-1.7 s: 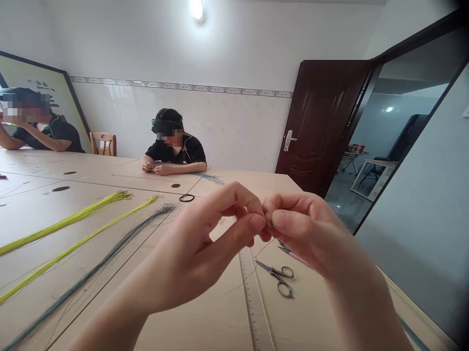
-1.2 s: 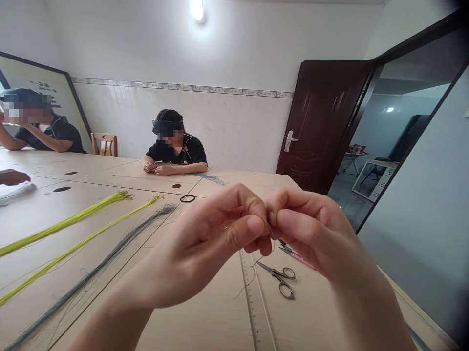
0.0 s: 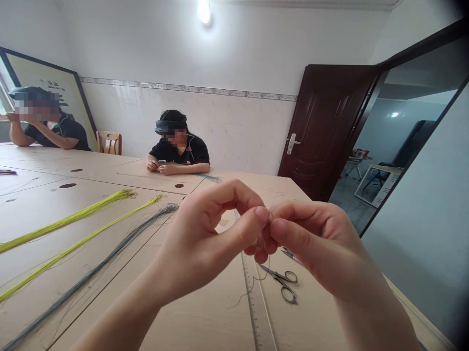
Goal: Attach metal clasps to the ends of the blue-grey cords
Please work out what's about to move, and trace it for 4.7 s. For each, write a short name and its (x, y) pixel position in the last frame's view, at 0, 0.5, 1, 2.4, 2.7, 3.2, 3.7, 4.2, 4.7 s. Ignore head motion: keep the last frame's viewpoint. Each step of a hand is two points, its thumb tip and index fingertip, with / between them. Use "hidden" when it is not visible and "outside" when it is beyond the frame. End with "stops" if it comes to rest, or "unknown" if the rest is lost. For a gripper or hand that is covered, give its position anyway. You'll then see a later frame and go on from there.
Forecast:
thin blue-grey cord with metal clasp: (262, 273) (277, 261) (279, 257) (274, 255) (275, 255) (270, 266) (278, 212) (279, 221) (271, 263)
left hand: (268, 208)/(265, 230) (268, 218)/(264, 234) (284, 220)/(288, 227) (272, 220)/(281, 232) (273, 218)/(273, 235) (277, 222)/(281, 238) (267, 219)/(277, 229) (269, 239)/(281, 252) (284, 221)/(292, 231)
right hand: (270, 226)/(263, 240) (274, 220)/(271, 226) (289, 198)/(283, 215) (284, 206)/(291, 231) (282, 204)/(290, 230) (290, 200)/(290, 224) (291, 201)/(285, 213) (286, 203)/(285, 222) (289, 201)/(290, 226)

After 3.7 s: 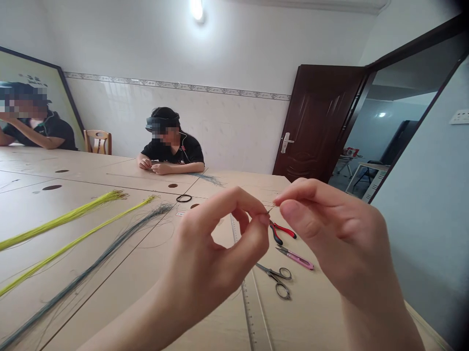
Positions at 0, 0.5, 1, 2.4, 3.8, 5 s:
thin blue-grey cord with metal clasp: (269, 212) (270, 220) (261, 263) (253, 275) (264, 288) (257, 289)
left hand: (258, 218)/(267, 228) (260, 238)/(271, 252) (275, 220)/(283, 230) (262, 235)/(261, 249) (273, 249)/(275, 267) (277, 241)/(276, 263)
right hand: (281, 200)/(275, 212) (276, 201)/(276, 221) (279, 200)/(281, 225) (274, 237)/(280, 240) (290, 251)/(297, 254) (283, 220)/(286, 236)

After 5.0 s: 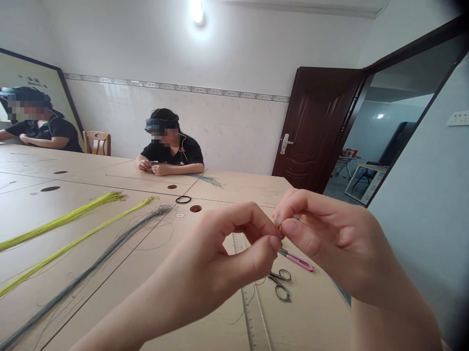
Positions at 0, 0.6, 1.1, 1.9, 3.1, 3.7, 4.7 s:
thin blue-grey cord with metal clasp: (255, 288) (271, 220) (254, 278) (255, 281) stops
left hand: (275, 240)/(273, 262) (257, 226)/(264, 235) (259, 228)/(264, 239) (264, 231)/(268, 249) (259, 239)/(271, 249) (258, 238)/(269, 250) (270, 232)/(276, 250)
right hand: (280, 220)/(283, 236) (279, 220)/(279, 227) (275, 224)/(280, 230) (278, 219)/(273, 229) (279, 220)/(277, 230) stops

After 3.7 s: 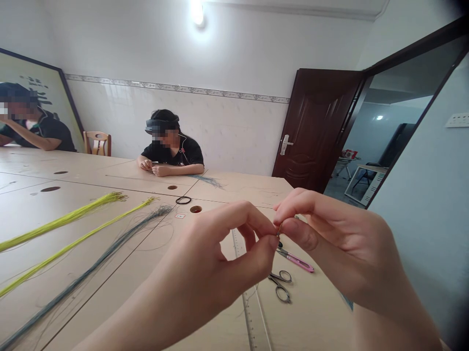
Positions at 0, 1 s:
left hand: (260, 240)/(271, 252) (273, 234)/(279, 252)

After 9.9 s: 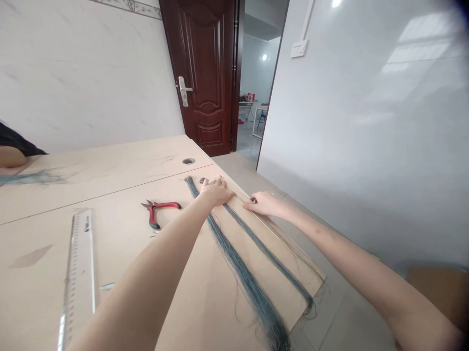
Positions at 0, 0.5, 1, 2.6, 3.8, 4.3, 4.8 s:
left hand: (230, 196)/(228, 185) (230, 196)/(228, 185) (233, 194)/(227, 184) (231, 195)/(228, 186) outside/(94, 349) outside/(9, 323) outside
right hand: (246, 204)/(252, 205) (295, 249)/(295, 260) unknown

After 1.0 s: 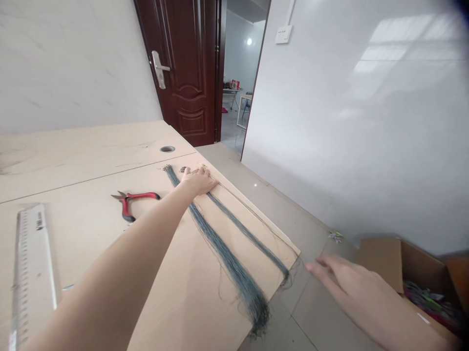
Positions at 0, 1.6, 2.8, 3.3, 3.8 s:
left hand: (216, 184)/(210, 174) (214, 184)/(210, 175) outside outside outside

